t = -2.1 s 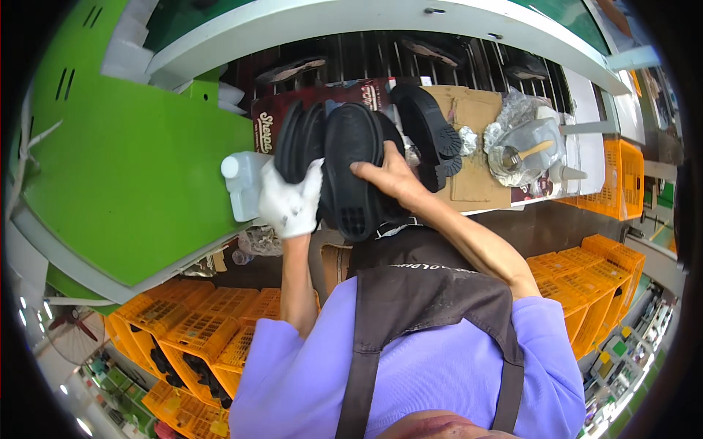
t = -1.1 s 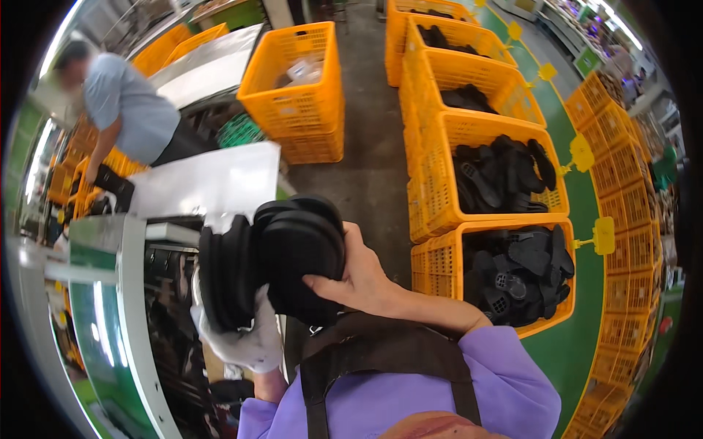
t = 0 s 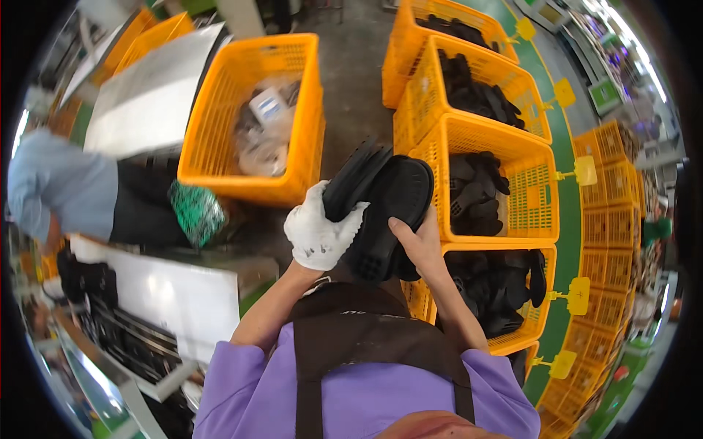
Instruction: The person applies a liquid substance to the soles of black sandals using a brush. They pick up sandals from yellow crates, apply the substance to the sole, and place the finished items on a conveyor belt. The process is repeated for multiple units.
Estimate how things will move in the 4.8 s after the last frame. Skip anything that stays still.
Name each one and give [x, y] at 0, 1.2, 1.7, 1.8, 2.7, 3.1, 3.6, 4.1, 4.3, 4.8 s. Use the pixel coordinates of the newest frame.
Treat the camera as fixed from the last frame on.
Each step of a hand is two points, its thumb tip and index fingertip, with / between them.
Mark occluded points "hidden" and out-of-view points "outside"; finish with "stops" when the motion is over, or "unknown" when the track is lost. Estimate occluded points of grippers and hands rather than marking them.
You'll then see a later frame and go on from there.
left hand: [361, 205]/[331, 183] [348, 177]/[337, 182] [300, 336]/[302, 337] [311, 352]/[314, 351] [316, 411]/[321, 406] [303, 429]/[303, 426] [287, 432]/[291, 429] outside/[289, 435] outside/[293, 436] outside
right hand: [397, 220]/[411, 196] [481, 103]/[482, 108] [394, 108]/[396, 102] [327, 170]/[322, 168] [280, 430]/[281, 431] outside/[281, 437] outside outside/[296, 438] outside/[303, 436] outside

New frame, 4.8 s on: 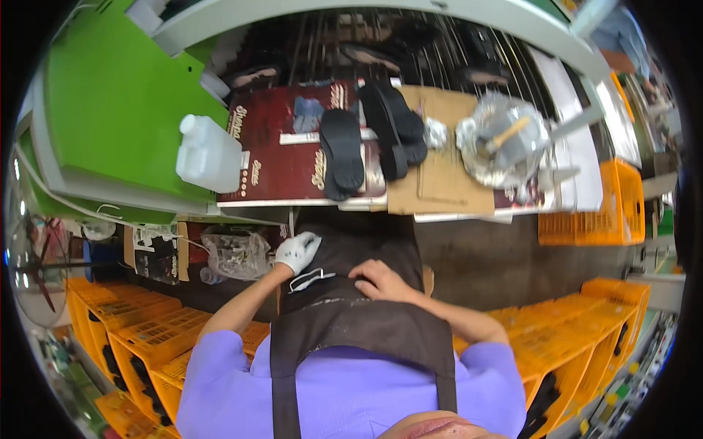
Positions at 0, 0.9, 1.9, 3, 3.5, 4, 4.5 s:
black rubber sole: [393, 113] [393, 113] [393, 117] [422, 151] [430, 155] [411, 132] [392, 139]
wooden-handled brush: [504, 136] [504, 136] [504, 136] [512, 156] [513, 165] [518, 165] [520, 181]
left hand: [318, 241]/[314, 240] [326, 239]/[324, 236] [404, 149]/[363, 112] [396, 136]/[430, 150] [407, 136]/[439, 151] [428, 153]/[426, 123] [424, 159]/[418, 129]
right hand: [359, 286]/[353, 276] [359, 276]/[357, 268] [528, 121]/[532, 115] [501, 147]/[504, 154] [505, 161]/[508, 163] [510, 169]/[510, 161] [515, 173]/[514, 180]

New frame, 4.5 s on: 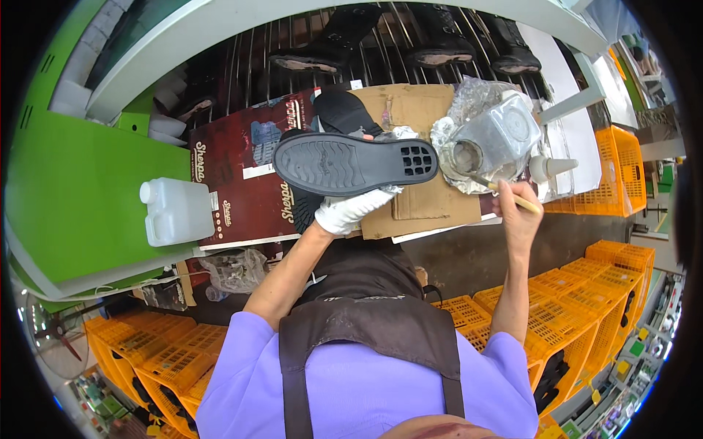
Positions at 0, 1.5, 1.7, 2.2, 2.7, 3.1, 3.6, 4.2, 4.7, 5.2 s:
black rubber sole: [355, 165] [355, 184] [358, 184] [370, 190] [384, 196] [391, 200] [389, 216] [375, 222] [366, 220] [355, 213]
wooden-handled brush: [507, 193] [409, 220] [401, 224] [380, 237] [371, 247] [375, 243] [399, 223] [420, 199] [410, 205] [386, 226]
left hand: [393, 186]/[384, 147] [403, 210]/[374, 150] [390, 202]/[367, 146] [364, 180]/[382, 159] [384, 202]/[397, 183] [395, 248]/[393, 244] [388, 266]/[405, 249] [356, 250]/[386, 226] [327, 208]/[375, 219] [313, 189]/[357, 183]
right hand: [501, 184]/[501, 191] [386, 224]/[404, 204] [378, 228]/[395, 208] [358, 243]/[374, 221] [350, 253]/[364, 231] [355, 248]/[367, 226] [380, 226]/[392, 208] [407, 196]/[416, 185] [397, 207]/[403, 195] [377, 233]/[379, 222]

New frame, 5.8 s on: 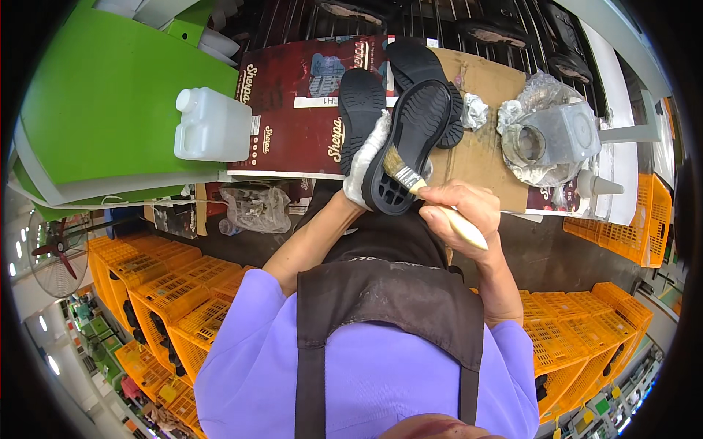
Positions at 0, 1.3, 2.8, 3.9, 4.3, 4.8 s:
black rubber sole: [406, 148] [421, 205] [402, 177] [400, 176] [395, 163] [397, 169]
wooden-handled brush: [435, 200] [433, 214] [481, 202] [462, 160] [417, 239] [478, 137]
left hand: [379, 118]/[419, 121] [415, 169]/[432, 204] [372, 127]/[427, 166] [374, 149]/[417, 175] [366, 139]/[405, 157] [379, 166]/[406, 164]
right hand: [419, 209]/[426, 195] [447, 239]/[429, 220] [479, 225]/[470, 210] [465, 160]/[452, 154] [412, 252]/[403, 243] [468, 132]/[463, 124]

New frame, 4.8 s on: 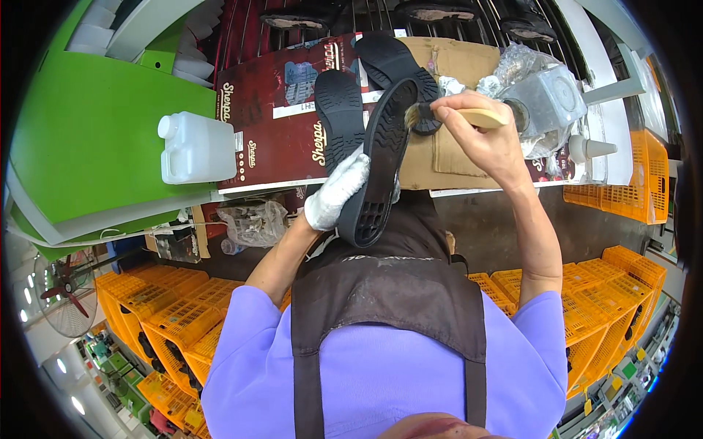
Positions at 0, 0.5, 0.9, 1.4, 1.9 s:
black rubber sole: [380, 162] [371, 166] [373, 155] [378, 159] [369, 139]
wooden-handled brush: [456, 116] [411, 196] [403, 209] [428, 137] [430, 215]
left hand: [360, 162]/[389, 157] [335, 143]/[381, 152] [338, 136]/[377, 137] [360, 156]/[387, 148] [338, 130]/[381, 129]
right hand: [444, 113]/[438, 106] [422, 198]/[403, 190] [401, 222]/[390, 207] [419, 129]/[414, 137] [426, 224]/[419, 213]

